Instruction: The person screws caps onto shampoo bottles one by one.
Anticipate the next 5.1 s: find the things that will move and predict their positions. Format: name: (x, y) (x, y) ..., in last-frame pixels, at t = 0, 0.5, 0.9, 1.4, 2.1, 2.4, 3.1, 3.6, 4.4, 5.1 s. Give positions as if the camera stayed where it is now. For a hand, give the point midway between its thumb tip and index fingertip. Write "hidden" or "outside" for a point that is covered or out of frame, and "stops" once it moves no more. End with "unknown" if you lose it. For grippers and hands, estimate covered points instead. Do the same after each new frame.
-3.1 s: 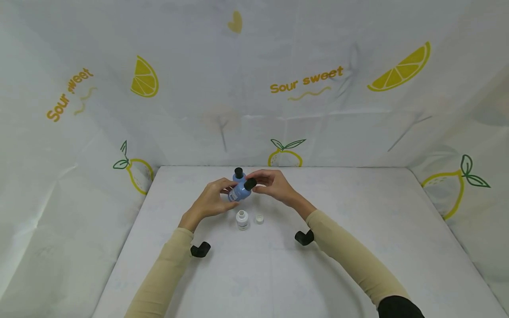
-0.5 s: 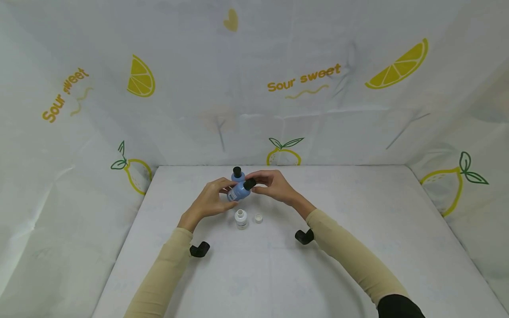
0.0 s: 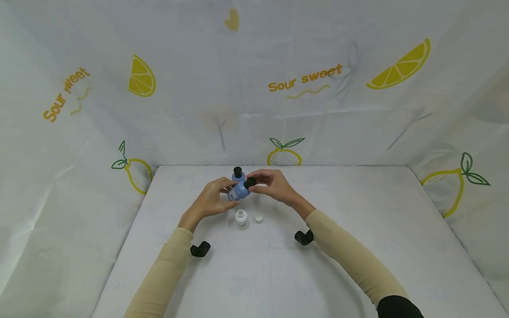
black bottle cap: (251, 182) (250, 183) (247, 183) (242, 185) (237, 188) stops
small white bottle: (242, 219) (242, 219) (242, 219) (242, 219) (242, 219) (242, 219) (242, 219) (242, 219) (239, 212) (240, 207)
white bottle cap: (258, 219) (258, 219) (258, 219) (258, 219) (258, 219) (258, 219) (258, 219) (258, 219) (259, 217) (259, 203)
left hand: (244, 195) (243, 196) (243, 197) (243, 197) (243, 199) (240, 201) (242, 221) (249, 223) (245, 217) (245, 212)
right hand: (254, 184) (253, 185) (253, 184) (258, 182) (264, 185) (265, 186) (268, 190) (270, 201) (265, 218) (263, 207)

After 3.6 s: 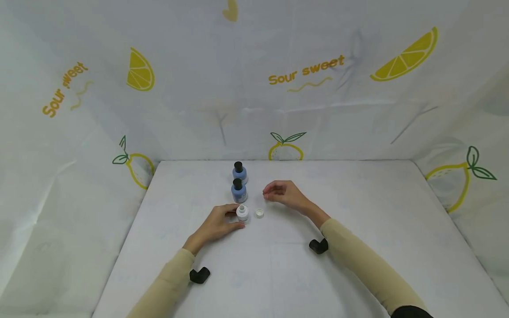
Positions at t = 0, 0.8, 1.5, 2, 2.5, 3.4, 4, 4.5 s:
small white bottle: (243, 215) (240, 207) stops
white bottle cap: (259, 214) (259, 213) (259, 198) (254, 192) stops
left hand: (250, 218) (246, 213) (246, 207) (246, 207) (246, 209) stops
right hand: (271, 196) (266, 213) (264, 202) (260, 196) (259, 196) stops

